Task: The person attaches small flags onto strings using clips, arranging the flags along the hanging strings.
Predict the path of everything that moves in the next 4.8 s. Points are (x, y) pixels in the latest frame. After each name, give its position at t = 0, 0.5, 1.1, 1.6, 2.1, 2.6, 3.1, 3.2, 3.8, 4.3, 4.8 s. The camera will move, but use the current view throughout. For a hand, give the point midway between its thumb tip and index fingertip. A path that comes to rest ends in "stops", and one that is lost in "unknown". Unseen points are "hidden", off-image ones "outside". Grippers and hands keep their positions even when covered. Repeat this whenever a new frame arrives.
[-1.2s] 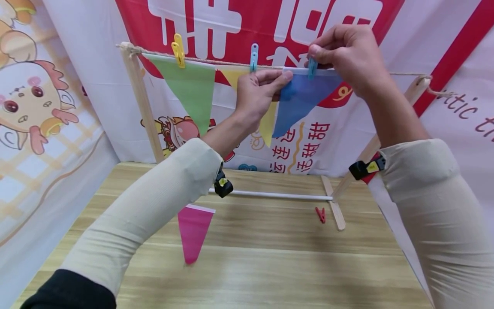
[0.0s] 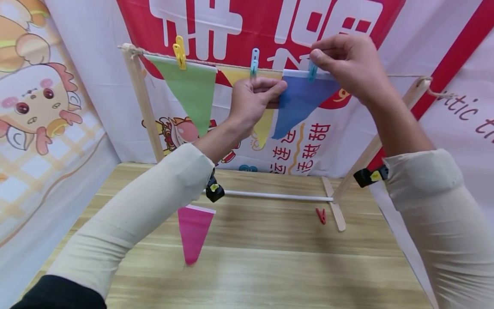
left hand: (281, 82) (272, 90) (265, 103) (258, 110) (251, 119) (244, 129) (239, 141) (239, 142) (230, 151) (227, 158) (220, 166)
right hand: (307, 49) (319, 46) (325, 52) (320, 64) (316, 86) (311, 107) (310, 120) (312, 123) (313, 138) (312, 152) (313, 161)

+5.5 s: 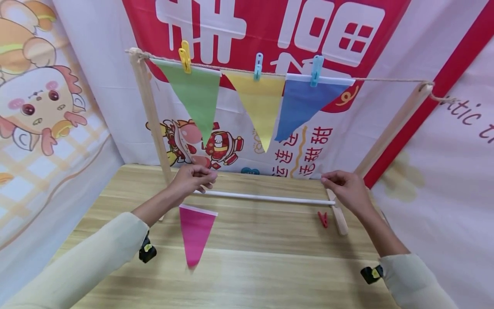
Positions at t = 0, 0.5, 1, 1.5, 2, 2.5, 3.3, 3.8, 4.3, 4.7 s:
pink triangular flag: (196, 230) (196, 230) (196, 230) (196, 230) (196, 230) (199, 230) (198, 230) (203, 228) (220, 217) (230, 215)
left hand: (212, 175) (207, 185) (200, 196) (197, 203) (195, 206) (191, 209) (192, 210) (195, 209) (206, 199) (208, 200)
right hand: (317, 179) (316, 192) (317, 205) (318, 213) (317, 212) (314, 216) (312, 216) stops

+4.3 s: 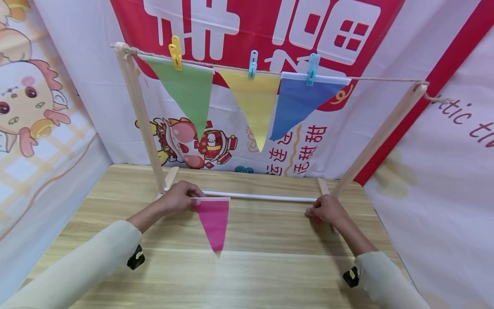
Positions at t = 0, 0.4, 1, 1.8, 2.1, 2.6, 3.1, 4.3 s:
pink triangular flag: (214, 219) (224, 217) (228, 213) (242, 208) (247, 206) (254, 202) (260, 198) (274, 184)
red clothespin: (317, 220) (316, 220) (314, 217) (314, 216) (314, 215) (313, 213) (314, 204) (317, 185)
left hand: (199, 200) (202, 201) (206, 193) (218, 188) (222, 186) (229, 182) (235, 176) (249, 162)
right hand: (306, 212) (304, 212) (302, 208) (303, 207) (304, 206) (303, 204) (303, 196) (306, 176)

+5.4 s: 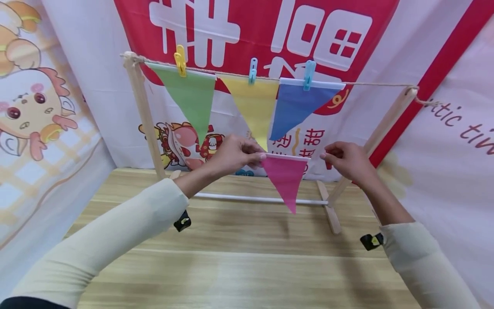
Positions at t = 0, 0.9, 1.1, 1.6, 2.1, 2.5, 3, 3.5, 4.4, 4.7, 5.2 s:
pink triangular flag: (286, 177) (301, 163) (305, 156) (311, 143) (319, 140) (330, 134) (339, 131) (353, 123) (376, 117) (378, 118) (374, 115)
red clothespin: (328, 163) (335, 142) (339, 138) (350, 128) (353, 121) (365, 109) (372, 93) (379, 79) (385, 70) stops
left hand: (263, 156) (275, 141) (276, 136) (283, 124) (294, 116) (301, 109) (313, 104) (328, 94) (347, 88) (350, 88) (346, 86)
right hand: (317, 154) (325, 130) (329, 126) (343, 113) (348, 103) (362, 88) (371, 70) (380, 54) (388, 46) stops

